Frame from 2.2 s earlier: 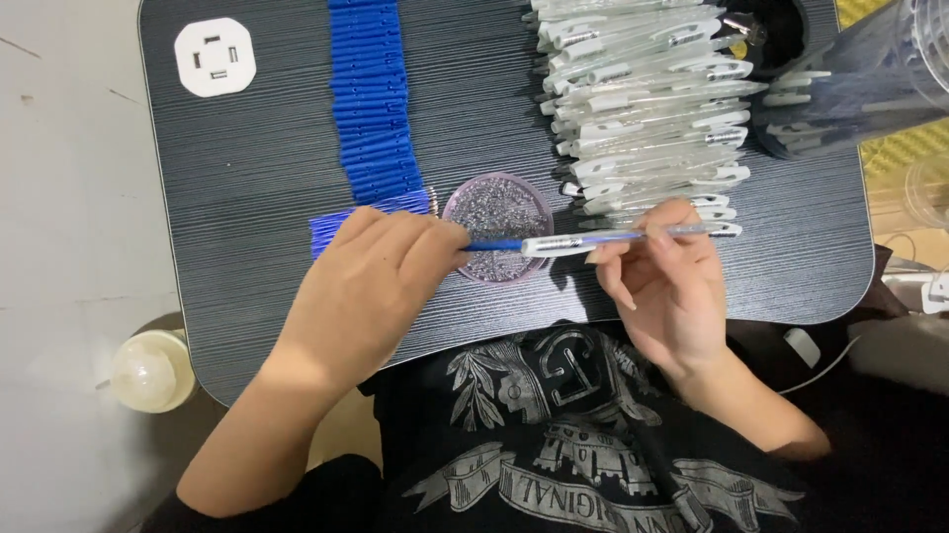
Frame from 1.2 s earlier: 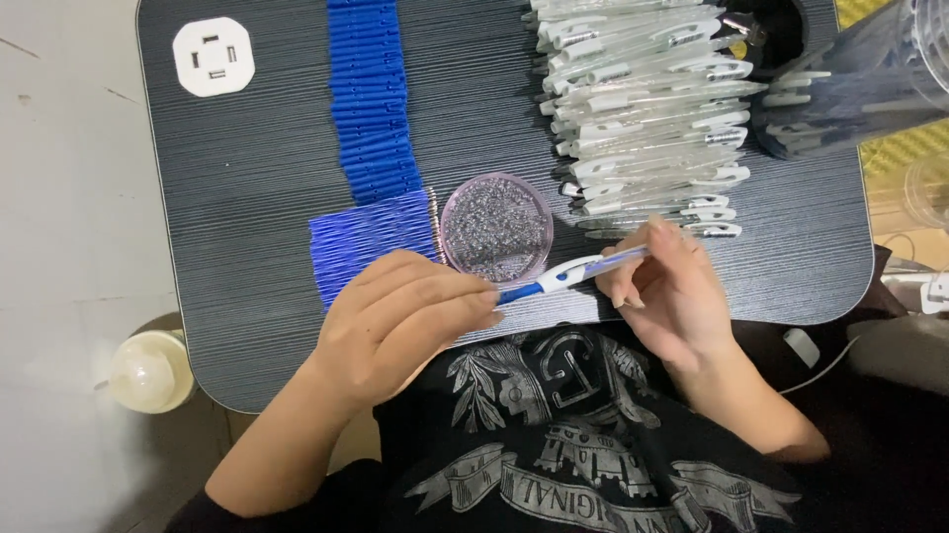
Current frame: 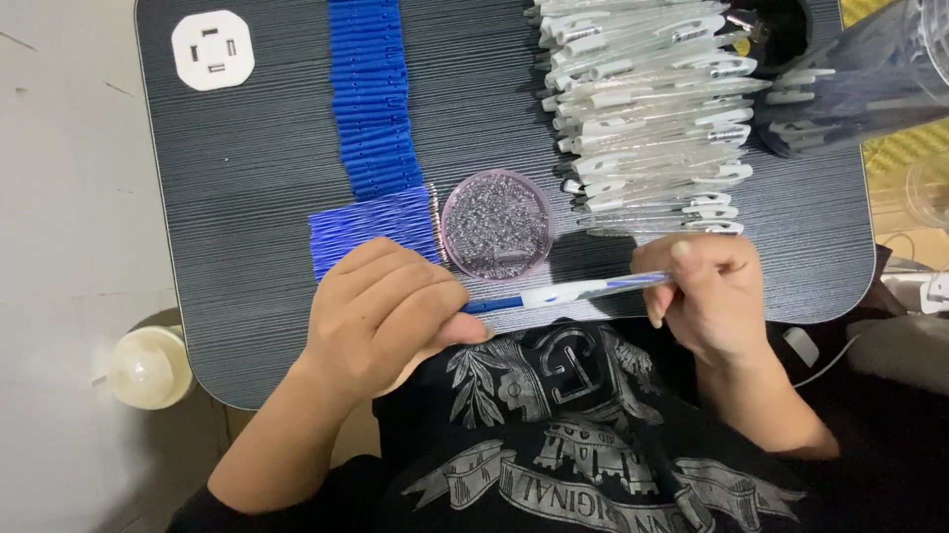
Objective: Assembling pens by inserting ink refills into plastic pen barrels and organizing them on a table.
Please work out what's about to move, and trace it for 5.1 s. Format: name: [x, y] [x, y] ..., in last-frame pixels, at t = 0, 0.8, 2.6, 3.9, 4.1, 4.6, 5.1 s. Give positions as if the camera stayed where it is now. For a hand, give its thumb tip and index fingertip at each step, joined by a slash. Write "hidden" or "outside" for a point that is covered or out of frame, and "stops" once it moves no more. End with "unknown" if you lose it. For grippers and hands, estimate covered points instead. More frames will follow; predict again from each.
clear pen barrel with white clip: [596, 287] [584, 308] hidden hidden hidden hidden hidden
clear pen barrel with white clip: [664, 228] [664, 228] [664, 228] [649, 215] [634, 218] [621, 210] [625, 221]
left hand: [493, 324]/[459, 305] [468, 281]/[444, 303] [456, 297]/[455, 281] [510, 237]/[502, 235] [507, 233]/[502, 234] stops
right hand: [680, 241]/[664, 311] [643, 301]/[658, 311] [889, 108]/[908, 88] [692, 213]/[696, 201] [680, 207]/[677, 204] [665, 203]/[662, 199] [670, 207]/[669, 205]

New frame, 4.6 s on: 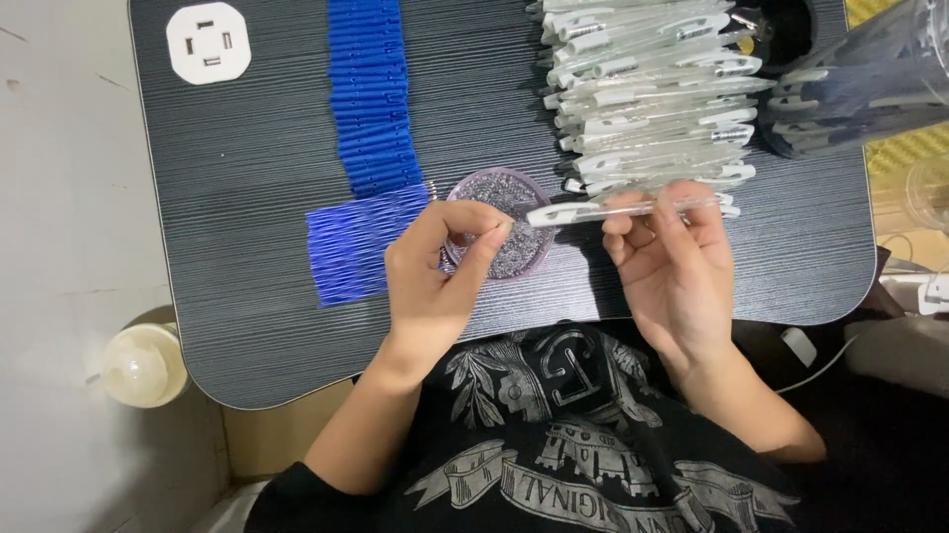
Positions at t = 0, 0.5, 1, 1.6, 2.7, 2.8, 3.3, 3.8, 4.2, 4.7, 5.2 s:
clear pen barrel with white clip: [626, 210] [629, 221] [616, 218] [617, 220] [680, 205] [677, 205] [628, 228] [570, 271] [582, 248] [590, 244] [590, 234]
blue ink refill: hidden hidden hidden hidden hidden hidden [419, 309] [462, 307] [590, 244] [601, 238] [602, 231]
left hand: [510, 225]/[505, 231] [508, 225]/[500, 230] [506, 228]/[503, 222] [508, 226]/[502, 227] [395, 288]/[396, 291] [389, 289]/[391, 293] [397, 307]/[401, 308] [433, 319]/[441, 310] [405, 214]/[390, 193] [379, 186]/[370, 149] [390, 184]/[382, 173]
right hand: [670, 203]/[667, 199] [675, 207]/[674, 205] [666, 209]/[660, 204] [674, 209]/[669, 206] [702, 199]/[695, 197] [702, 199]/[695, 198] [683, 214]/[674, 219] [610, 259]/[610, 254] [625, 232]/[614, 225] [636, 225]/[617, 215] [646, 223]/[641, 218]

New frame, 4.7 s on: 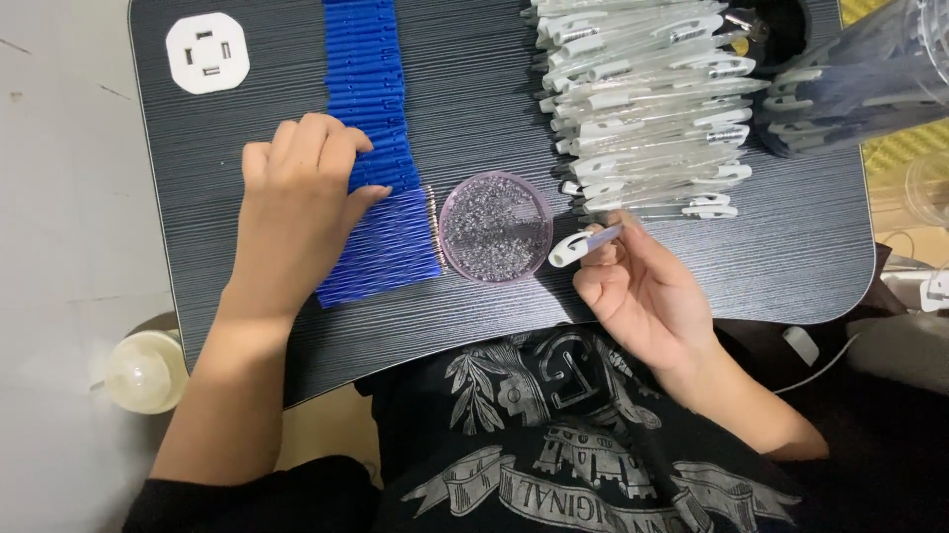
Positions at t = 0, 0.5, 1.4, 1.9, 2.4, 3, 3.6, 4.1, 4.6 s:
clear pen barrel with white clip: [586, 244] [585, 234] [599, 233] [580, 258] [564, 274] [562, 301] hidden hidden hidden
blue ink refill: [598, 238] [598, 231] [611, 232] [593, 257] [579, 274] [579, 301] hidden hidden hidden
blue pen plunger: hidden [387, 181] [485, 249] [474, 268] [464, 274] hidden hidden hidden hidden
clear pen barrel with white clip: [657, 212] [657, 212] [657, 212] [657, 212] [657, 212] [657, 212] [657, 212] [657, 212] [624, 258]
left hand: [374, 189]/[365, 152] [386, 186]/[377, 176] [475, 261]/[461, 247] [457, 288]/[449, 263] [476, 284]/[461, 280] [468, 283]/[446, 316] [445, 313]/[445, 313] [468, 287]/[457, 290] [516, 251]/[513, 230]
right hand: [633, 225]/[614, 215] [642, 223]/[637, 217] [646, 231]/[652, 222] [647, 238]/[632, 259] [615, 284]/[614, 268] [613, 308]/[612, 296] unknown

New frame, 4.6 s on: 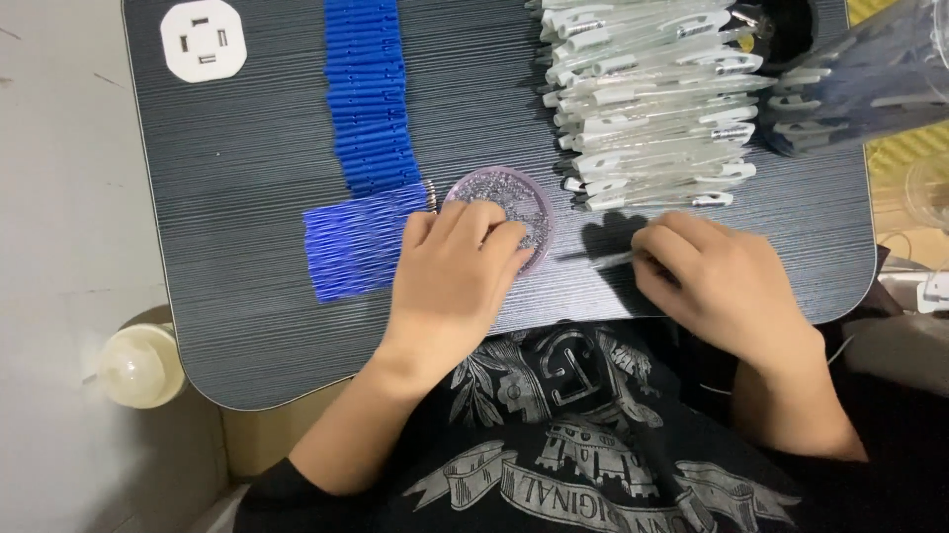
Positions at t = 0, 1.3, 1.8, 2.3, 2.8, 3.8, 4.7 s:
clear pen barrel with white clip: [629, 256] [653, 217] [581, 234] [604, 235] [607, 242] [723, 227] [624, 232]
small metal spring: hidden [541, 249] [510, 249] [503, 245] [505, 254] hidden hidden
left hand: [520, 248]/[518, 228] [534, 261]/[532, 245] [509, 252]/[497, 231] [503, 244]/[514, 234] [501, 248]/[514, 237] [401, 278]/[400, 285] [462, 282]/[475, 287]
right hand: [646, 259]/[653, 245] [694, 208]/[695, 208] [636, 222]/[621, 213] [658, 218]/[640, 215] [655, 232]/[640, 225] [725, 196]/[712, 213] [688, 214]/[670, 221]

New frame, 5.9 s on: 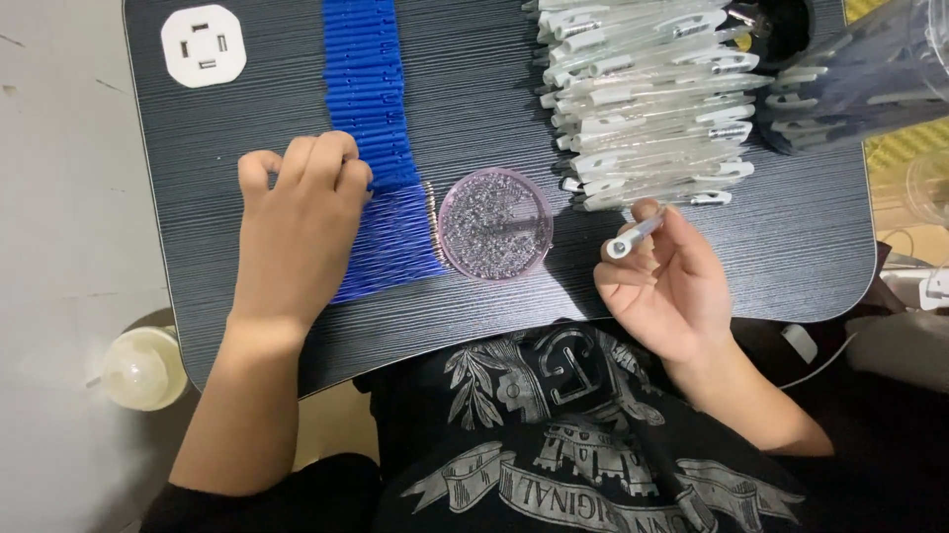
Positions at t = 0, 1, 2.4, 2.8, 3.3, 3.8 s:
clear pen barrel with white clip: [635, 235] [608, 234] [547, 297] [533, 318] hidden hidden
blue ink refill: [644, 230] [615, 232] [562, 297] [562, 327] hidden hidden
blue pen plunger: [385, 187] [478, 245] [449, 290] hidden hidden hidden
left hand: [358, 181]/[354, 173] [442, 262]/[448, 240] [464, 299]/[441, 294] [453, 287]/[445, 313] [448, 302]/[475, 302] [481, 289]/[479, 284]
right hand: [670, 212]/[655, 213] [665, 227]/[653, 223] [590, 307]/[589, 300] [603, 353]/[600, 336] unknown

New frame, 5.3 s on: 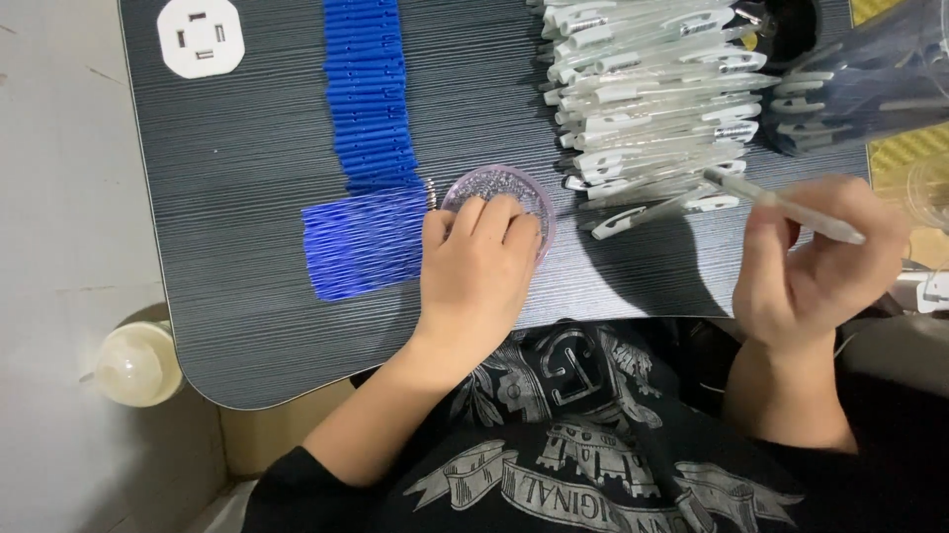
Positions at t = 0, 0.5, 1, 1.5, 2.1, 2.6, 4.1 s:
clear pen barrel with white clip: [783, 206] [698, 202] [672, 214] [673, 208] [641, 202] [612, 216] [678, 216]
left hand: [528, 239]/[531, 227] [507, 241]/[512, 209] [504, 243]/[503, 222] [496, 240]/[502, 219] [508, 240]/[511, 233] [515, 242]/[512, 237] [347, 195]/[333, 202]
right hand: [768, 202]/[814, 195] [727, 201]/[740, 189] [696, 210]/[706, 201] [700, 205]/[707, 196] [682, 193]/[680, 191] [666, 204]/[660, 204] [690, 194]/[681, 198]

